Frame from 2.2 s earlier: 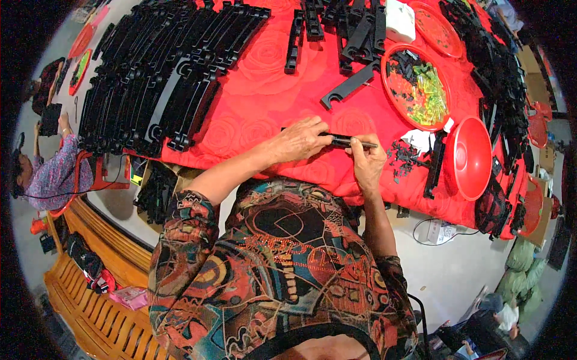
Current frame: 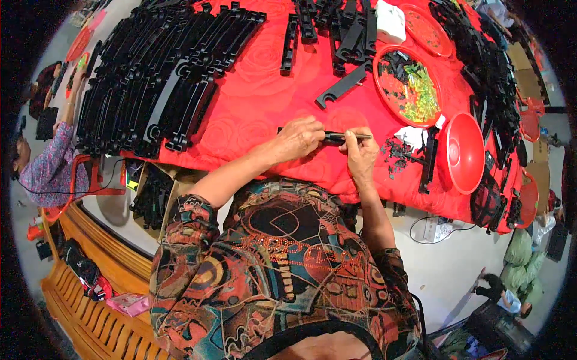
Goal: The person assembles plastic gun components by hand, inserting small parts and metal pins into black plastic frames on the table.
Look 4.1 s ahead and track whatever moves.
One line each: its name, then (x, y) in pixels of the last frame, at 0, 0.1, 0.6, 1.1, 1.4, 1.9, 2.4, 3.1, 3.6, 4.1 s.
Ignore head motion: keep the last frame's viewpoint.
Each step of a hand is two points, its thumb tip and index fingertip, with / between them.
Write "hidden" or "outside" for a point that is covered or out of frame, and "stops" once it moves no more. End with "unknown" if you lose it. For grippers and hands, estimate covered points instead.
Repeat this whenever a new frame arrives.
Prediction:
metal tweezers: (348, 135) (345, 134) (341, 139) (344, 137) (343, 138) (348, 137) (367, 143) (344, 137) stops
left hand: (317, 142)/(319, 139) (317, 141)/(319, 139) (318, 143)/(320, 141) (319, 144)/(320, 142) (319, 145)/(321, 143) (319, 146)/(321, 139) (300, 149)/(297, 125) (313, 146)/(310, 139) stops
right hand: (349, 131)/(349, 134) (345, 131)/(346, 134) (339, 138)/(342, 140) (345, 134)/(346, 135) (343, 137)/(345, 139) (346, 134)/(347, 136) (366, 138)/(366, 139) (347, 132)/(348, 135) (349, 132)/(349, 135) (352, 132)/(351, 135)

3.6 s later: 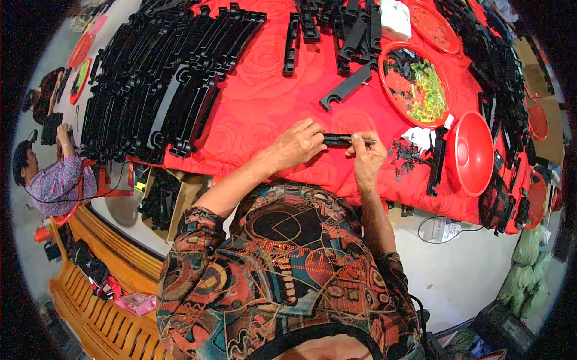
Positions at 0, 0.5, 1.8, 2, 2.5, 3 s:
left hand: (322, 149)/(315, 144) (323, 150)/(316, 145) (332, 143)/(321, 141) stops

